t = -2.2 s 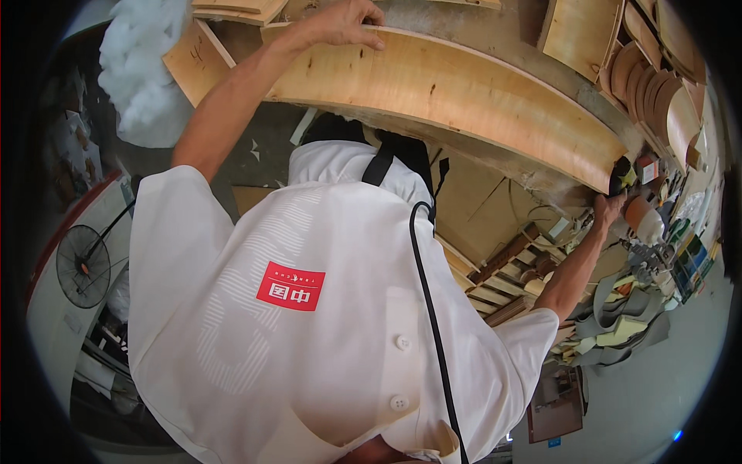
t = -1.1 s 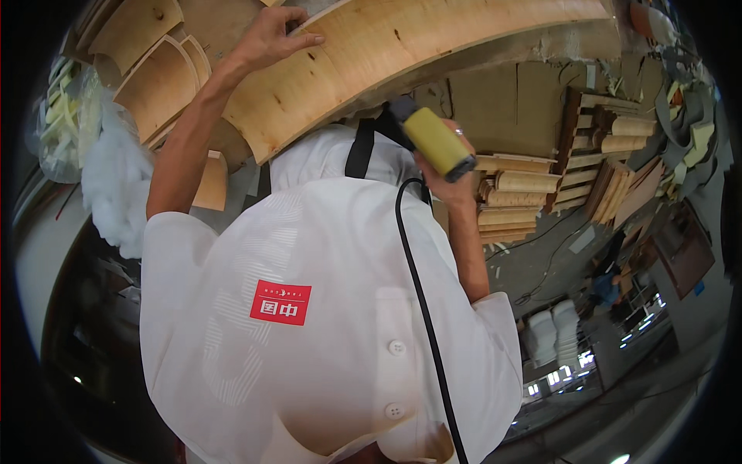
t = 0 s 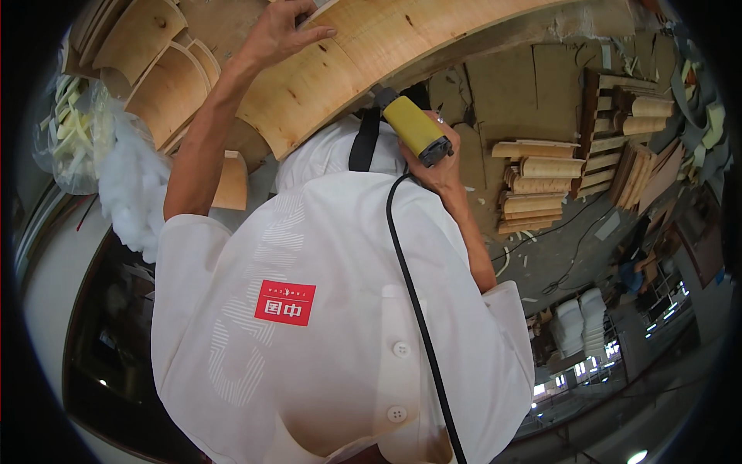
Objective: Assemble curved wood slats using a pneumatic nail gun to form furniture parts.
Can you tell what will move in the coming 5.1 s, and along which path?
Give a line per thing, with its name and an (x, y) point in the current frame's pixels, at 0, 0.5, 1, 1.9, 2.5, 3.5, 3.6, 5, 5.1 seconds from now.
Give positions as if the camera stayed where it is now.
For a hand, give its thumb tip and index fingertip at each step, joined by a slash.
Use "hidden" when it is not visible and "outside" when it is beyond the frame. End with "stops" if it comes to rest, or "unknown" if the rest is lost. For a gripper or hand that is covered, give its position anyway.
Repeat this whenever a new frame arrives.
long curved plywood slat: (400, 32) (400, 32) (413, 19) (411, 20) (413, 20) (418, 10) (418, 8) (385, 51) (382, 51)
yellow and black pneumatic nail gun: (413, 125) (411, 125) (415, 127) (417, 123) (415, 125) (504, 56) (498, 34) outside outside
left hand: (336, 31)/(321, 24) (341, 31)/(333, 22) (340, 37)/(334, 26) (339, 36)/(336, 25) (339, 37)/(334, 28) (327, 41)/(313, 35) (333, 34)/(317, 32) (355, 34)/(337, 29) (352, 31)/(335, 33)
right hand: (403, 139)/(408, 119) (402, 139)/(407, 121) (404, 145)/(408, 120) (405, 143)/(409, 120) (403, 145)/(408, 123) (484, 79)/(493, 63) (478, 59)/(486, 40) outside outside

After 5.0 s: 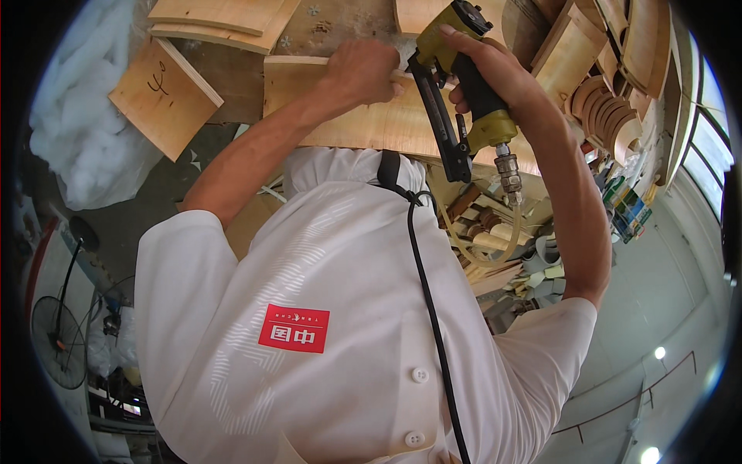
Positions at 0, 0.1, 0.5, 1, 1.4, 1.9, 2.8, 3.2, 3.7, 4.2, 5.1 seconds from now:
long curved plywood slat: (400, 121) (400, 120) (400, 119) (402, 121) (403, 121) (410, 118) (413, 115) (440, 115) stops
yellow and black pneumatic nail gun: (459, 84) (458, 84) (454, 83) (455, 80) (453, 76) (473, 88) (467, 153) (422, 162) (412, 157) (414, 146) (421, 148)
right hand: (444, 30)/(445, 63) (442, 31)/(444, 61) (438, 30)/(438, 62) (435, 25)/(439, 60) (435, 24)/(439, 59) (457, 24)/(452, 56) (454, 161)/(455, 154) (409, 186)/(415, 170) (393, 174)/(400, 170) (398, 165)/(398, 157) (402, 168)/(403, 159)

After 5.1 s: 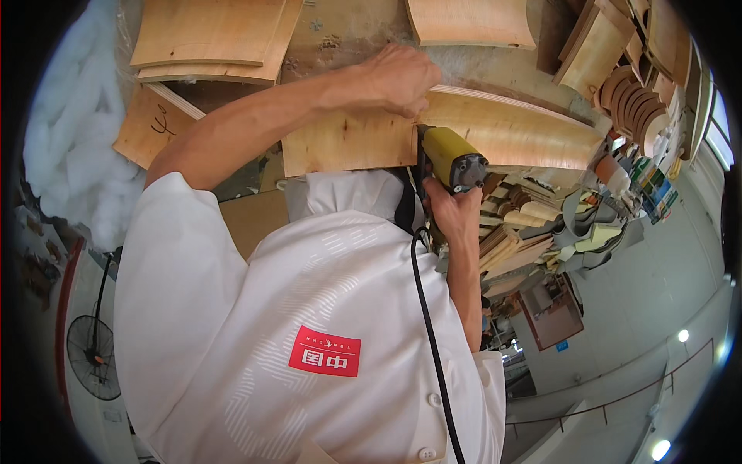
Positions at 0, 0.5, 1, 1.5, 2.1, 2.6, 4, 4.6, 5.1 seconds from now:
long curved plywood slat: (468, 125) (467, 126) (476, 123) (470, 123) (472, 122) (474, 121) (491, 116) (512, 136) (525, 113)
yellow and black pneumatic nail gun: (450, 158) (446, 158) (459, 155) (449, 160) (448, 151) (452, 150) (527, 196) (541, 221) (528, 224)
left hand: (421, 102)/(411, 85) (418, 102)/(409, 86) (420, 101)/(413, 84) (414, 98)/(410, 81) (417, 98)/(416, 82) (419, 99)/(415, 82) (386, 138)/(404, 129) (422, 164)/(415, 151) (442, 108)/(423, 98)
right hand: (432, 181)/(432, 170) (430, 184)/(427, 168) (440, 170)/(440, 160) (430, 183)/(431, 168) (427, 168)/(427, 160) (431, 163)/(429, 156) (512, 204)/(518, 191) (525, 227)/(533, 217) (511, 228)/(523, 218)

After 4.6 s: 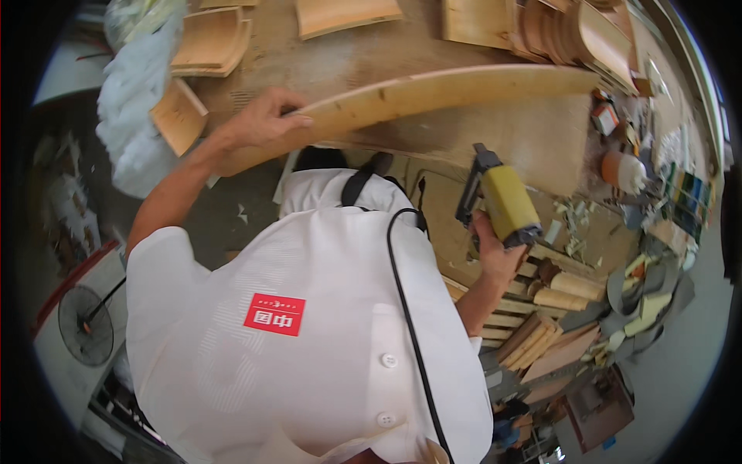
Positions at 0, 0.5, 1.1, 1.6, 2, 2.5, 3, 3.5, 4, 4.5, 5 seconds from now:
long curved plywood slat: (412, 95) (425, 75) (428, 75) (420, 105) (434, 104) (436, 113) (431, 123) (430, 126) (431, 134) (433, 135) (436, 127)
yellow and black pneumatic nail gun: (502, 202) (484, 209) (481, 240) (487, 230) (466, 201) (372, 139) (367, 133) (368, 130) (368, 133) (368, 133) (383, 152)
left hand: (310, 122)/(312, 119) (326, 79)/(315, 79) (336, 80)/(303, 79) (354, 76)/(336, 80) (375, 60)/(372, 50) (333, 97)/(332, 64) (281, 107)/(273, 99) (288, 109)/(286, 97) (289, 115)/(282, 103) (290, 115)/(281, 102) (295, 111)/(288, 98)
right hand: (478, 212)/(490, 200) (459, 216)/(475, 202) (458, 237)/(473, 234) (463, 225)/(479, 221) (442, 207)/(459, 199) (358, 154)/(369, 138) (349, 144)/(363, 132) (348, 145)/(361, 129) (348, 151)/(360, 133) (345, 154)/(361, 134) (356, 166)/(368, 160)

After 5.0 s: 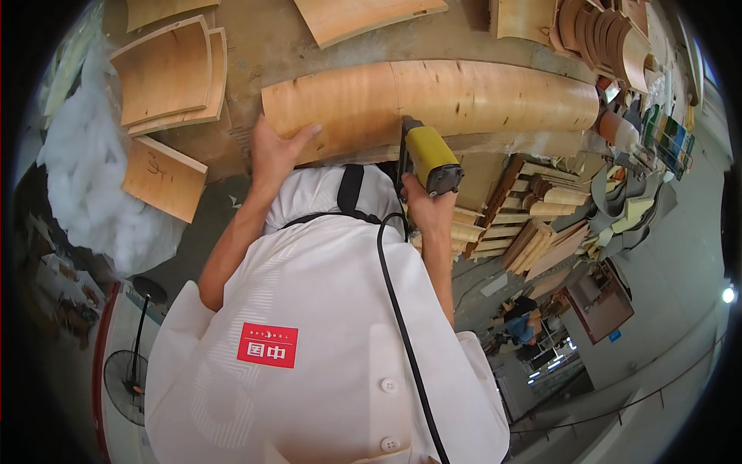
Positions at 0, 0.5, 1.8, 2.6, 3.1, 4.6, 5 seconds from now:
long curved plywood slat: (450, 96) (449, 96) (449, 74) stops
yellow and black pneumatic nail gun: (429, 157) (422, 153) (494, 198) (565, 258) (551, 273) (565, 258) (565, 259)
left hand: (318, 125)/(299, 108) (318, 124)/(301, 108) (332, 148)/(316, 113) (555, 251)/(559, 234) (596, 120)/(598, 109) (594, 92)/(591, 79) (598, 79)/(598, 69)
right hand: (406, 176)/(413, 165) (402, 173)/(408, 164) (469, 194)/(476, 190) (571, 272)/(573, 250) (558, 287)/(561, 270) (571, 272)/(573, 259) (571, 272)/(573, 260)

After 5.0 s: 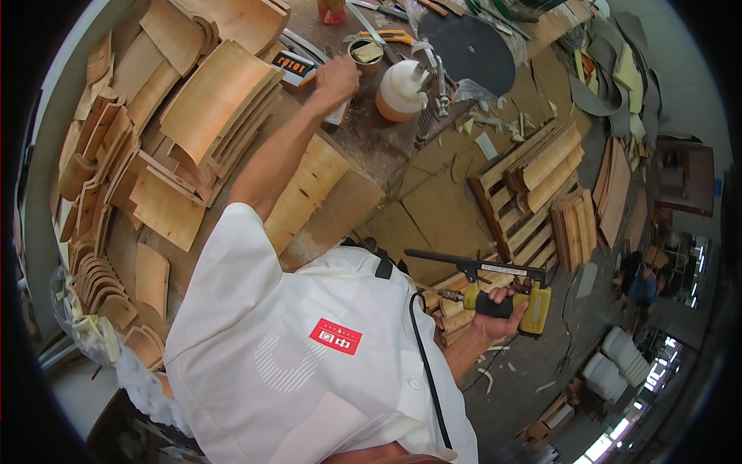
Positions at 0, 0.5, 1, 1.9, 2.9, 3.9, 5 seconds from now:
yellow and black pneumatic nail gun: (507, 296) (506, 297) (505, 300) (505, 266) (514, 268) (502, 261) (311, 335)
strip of metal staples: hidden hidden (334, 80) (484, 247) hidden hidden hidden
left hand: (357, 73)/(345, 67) (344, 55)/(343, 58) (336, 55)/(337, 56) (479, 246)/(488, 237) (522, 262)/(548, 254) (498, 276)/(505, 231) (216, 322)/(195, 308)
right hand: (528, 303)/(528, 281) (525, 305)/(525, 281) (524, 310)/(523, 281) (518, 287)/(510, 255) (512, 278)/(505, 244) (521, 273)/(506, 265) (310, 353)/(308, 340)

